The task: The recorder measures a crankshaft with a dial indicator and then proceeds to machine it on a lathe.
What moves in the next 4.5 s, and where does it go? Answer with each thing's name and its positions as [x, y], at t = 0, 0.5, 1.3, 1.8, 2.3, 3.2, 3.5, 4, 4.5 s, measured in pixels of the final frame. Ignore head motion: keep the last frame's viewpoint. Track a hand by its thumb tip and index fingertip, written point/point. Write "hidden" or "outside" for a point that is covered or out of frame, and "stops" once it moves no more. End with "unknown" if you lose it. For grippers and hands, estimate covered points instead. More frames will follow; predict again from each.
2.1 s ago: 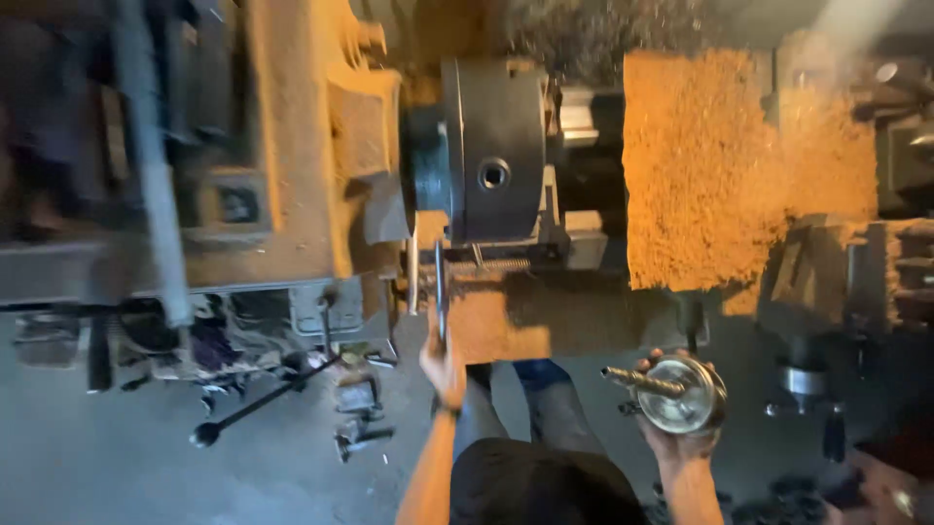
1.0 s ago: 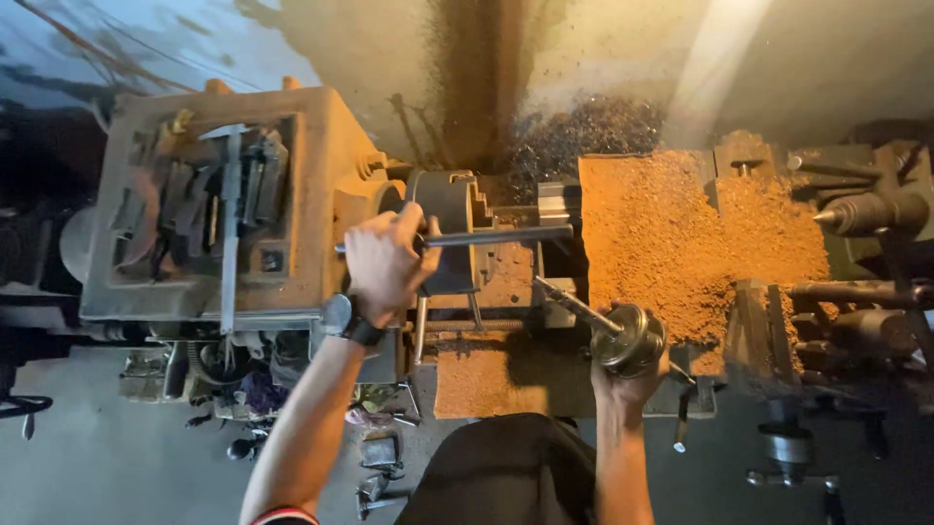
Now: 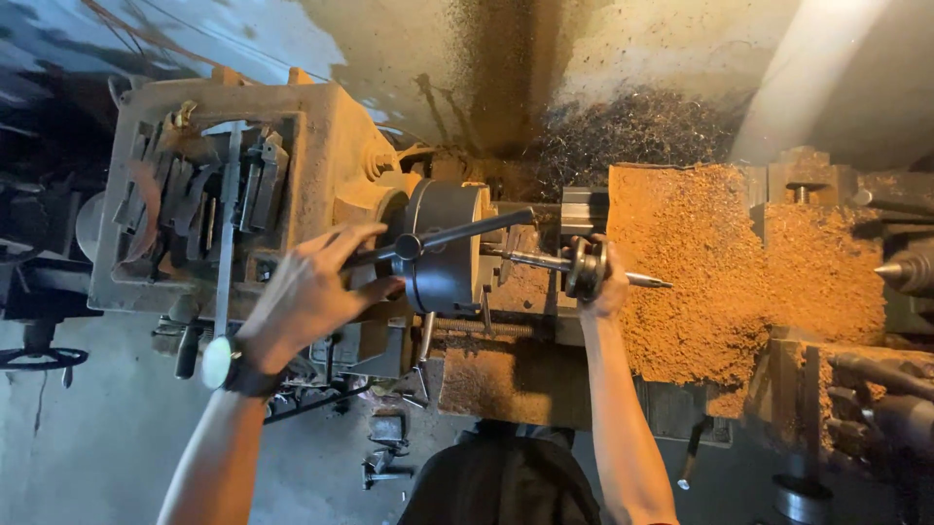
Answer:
steel crankshaft: [585, 268] [536, 246] [523, 245] [516, 248] [521, 245] [520, 255] [512, 254] stops
T-handle chuck key: [410, 246] [401, 239] [423, 220] [419, 223] [415, 226] [410, 229] [418, 212] [431, 189] [436, 162]
left hand: [400, 291]/[378, 219] [286, 175]/[309, 172] [399, 326]/[405, 310] [508, 167]/[513, 163] [431, 322]/[427, 301] [436, 278]/[371, 185] [351, 258]/[364, 241] [389, 208]/[390, 216] [424, 157]/[386, 131]
right hand: [616, 245]/[594, 236] [560, 221]/[542, 216] [551, 223]/[534, 212] [542, 224]/[523, 213] [545, 222]/[526, 213] [545, 227]/[526, 217] [611, 278]/[637, 263] [439, 198]/[496, 154] [477, 173]/[515, 151]

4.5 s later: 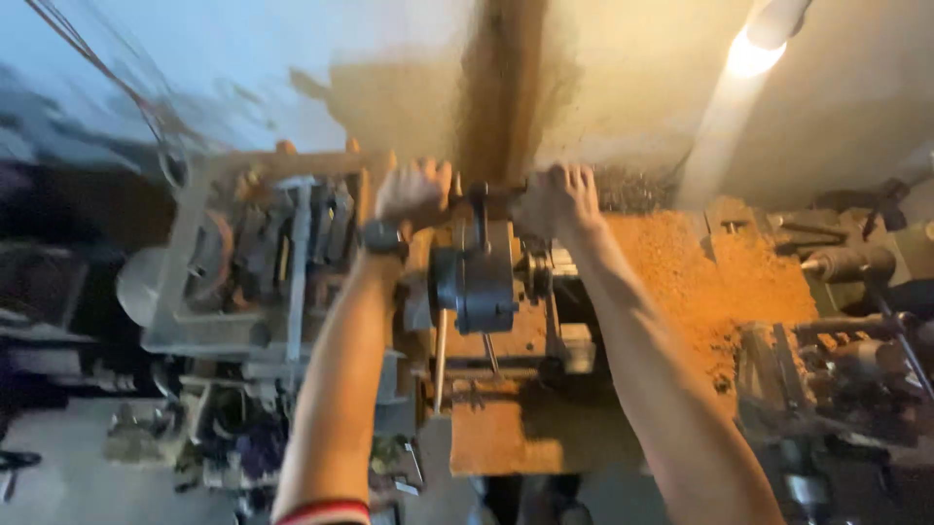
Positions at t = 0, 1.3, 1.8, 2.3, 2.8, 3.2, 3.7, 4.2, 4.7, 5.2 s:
T-handle chuck key: [479, 200] hidden hidden hidden [459, 259] stops
round die holder with rod handle: hidden hidden hidden [541, 238] [605, 332] [611, 298] [606, 298] [607, 305] [614, 306] [620, 282]
left hand: [468, 198]/[437, 179] [195, 43]/outside outside [571, 273]/[565, 250] [607, 351]/[612, 339] [607, 330]/[612, 324] [597, 313]/[599, 304] [614, 344]/[619, 343] [627, 325]/[637, 331] [610, 260]/[636, 264]

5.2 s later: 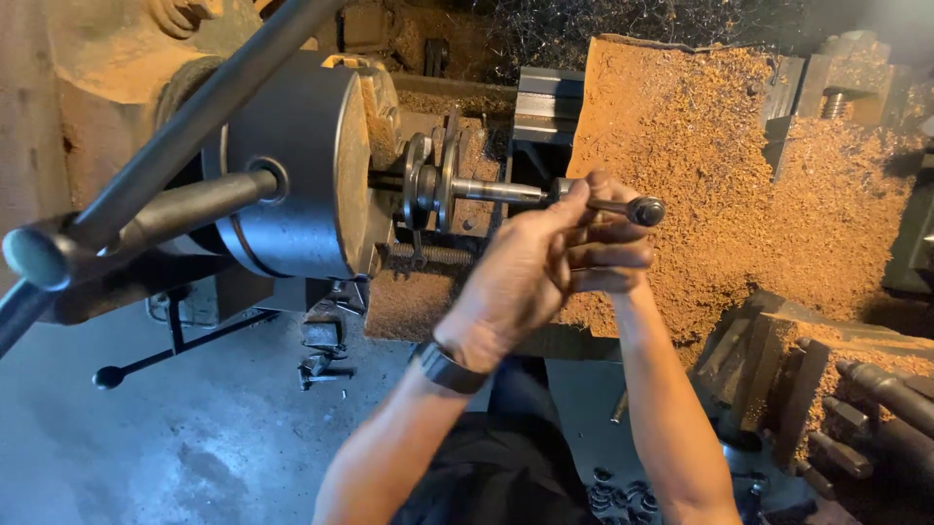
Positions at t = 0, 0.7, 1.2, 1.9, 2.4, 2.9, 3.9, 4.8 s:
T-handle chuck key: [91, 241] [91, 241] [214, 172] [189, 148] [191, 180] [182, 166] [184, 136] [170, 170]
round die holder with rod handle: [591, 203] [572, 172] [562, 158] [554, 256] [562, 184] [557, 231] [566, 163] [565, 175]
left hand: [572, 186]/[621, 200] [435, 318]/[442, 294] [241, 145]/[140, 155] [224, 112]/[173, 128] [185, 137]/[138, 171] [202, 128]/[146, 157] [189, 93]/[141, 142] [167, 119]/[118, 181]
right hand: [613, 178]/[598, 201] outside/[601, 9] [590, 72]/[545, 103] [544, 344]/[576, 279] [517, 61]/[538, 94] [594, 264]/[547, 290] [569, 85]/[542, 136] [535, 12]/[552, 41]

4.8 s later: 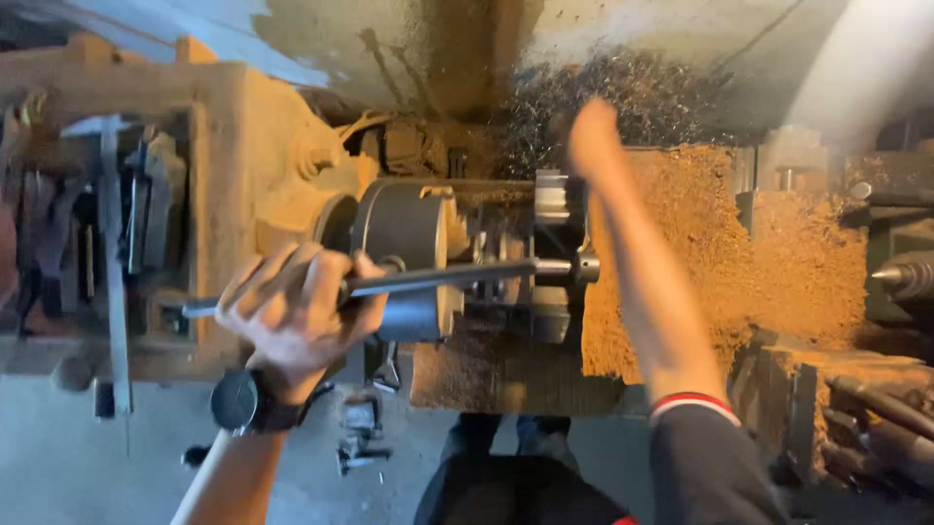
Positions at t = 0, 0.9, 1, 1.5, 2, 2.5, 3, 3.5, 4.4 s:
T-handle chuck key: [355, 287] [351, 250] [347, 260] [336, 281] [347, 226] [337, 281] [338, 241] [352, 230] [339, 228]
round die holder with rod handle: [585, 257] [593, 318] [591, 301] [575, 254] [587, 306] [582, 248] [572, 257] [584, 296] [589, 278]
left hand: [362, 259]/[332, 297] [359, 249]/[327, 279] [363, 252]/[326, 281] [351, 248]/[323, 282] [374, 244]/[331, 250] [355, 252]/[329, 276] [347, 238]/[319, 267] [353, 222]/[328, 250] [341, 231]/[323, 262]
right hand: [548, 143]/[563, 160] [601, 382]/[627, 327] [581, 365]/[571, 351] [548, 166]/[544, 180] [619, 329]/[576, 332] [580, 116]/[585, 128] [564, 264]/[554, 282] [585, 367]/[577, 338] [643, 305]/[640, 228]

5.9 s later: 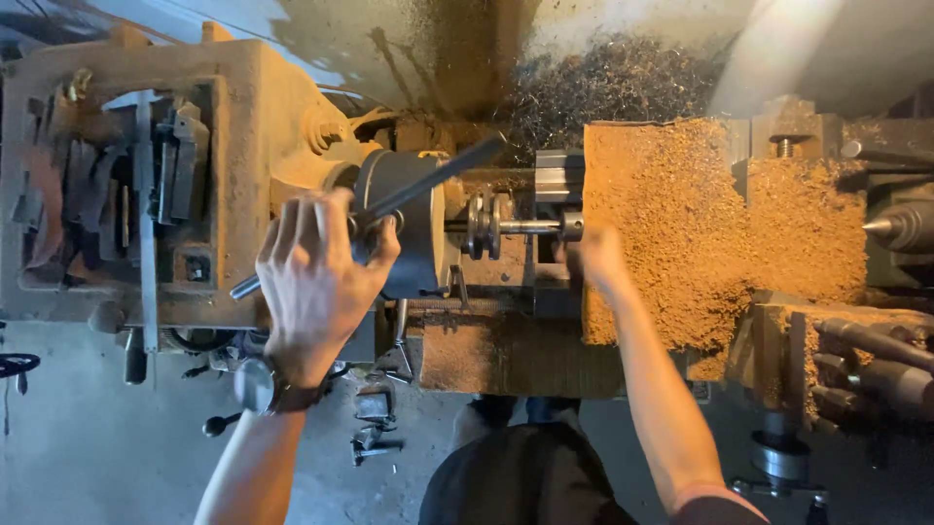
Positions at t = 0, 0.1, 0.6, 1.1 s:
T-handle chuck key: [362, 220] [357, 215] [328, 220] [328, 220]
round die holder with rod handle: [572, 230] [570, 204] stops
left hand: [385, 213]/[348, 216] [395, 221]/[338, 174] [549, 360]/[544, 339] [548, 255]/[558, 247]
right hand: [576, 237]/[562, 240] [588, 163]/[592, 131] [642, 131]/[611, 113] [652, 106]/[597, 88]

